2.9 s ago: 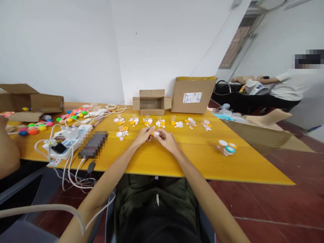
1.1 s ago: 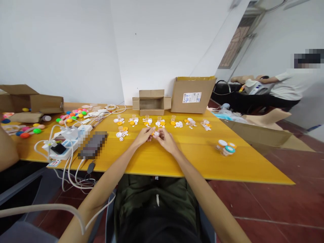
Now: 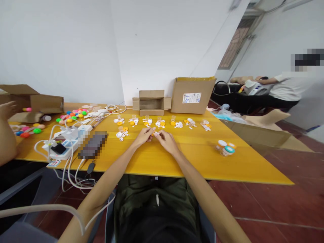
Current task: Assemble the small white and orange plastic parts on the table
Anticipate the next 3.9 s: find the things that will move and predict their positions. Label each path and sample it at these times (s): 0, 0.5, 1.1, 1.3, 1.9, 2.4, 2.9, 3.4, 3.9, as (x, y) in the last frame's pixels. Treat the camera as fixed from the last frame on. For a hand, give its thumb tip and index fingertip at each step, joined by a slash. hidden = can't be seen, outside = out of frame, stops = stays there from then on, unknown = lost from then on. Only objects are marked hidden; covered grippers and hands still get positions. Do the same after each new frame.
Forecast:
right hand: (154, 134)/(157, 138) (153, 134)/(156, 137) (153, 134)/(155, 138) (151, 136)/(155, 135) (153, 134)/(155, 138) (153, 135)/(155, 136) (152, 135)/(154, 136) (152, 136)/(155, 139) (155, 139)/(153, 130)

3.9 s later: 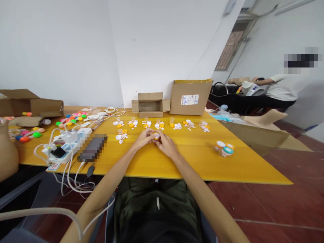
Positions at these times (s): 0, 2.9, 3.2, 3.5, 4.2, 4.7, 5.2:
clear toy with white and orange top: (156, 136) (205, 140) stops
orange plastic disc: (120, 133) (120, 133) (120, 133) (120, 133) (126, 131) (133, 132) (148, 135)
bunch of small white plastic parts: (120, 138) (120, 138) (120, 138) (120, 138) (124, 139) (129, 141) (142, 144)

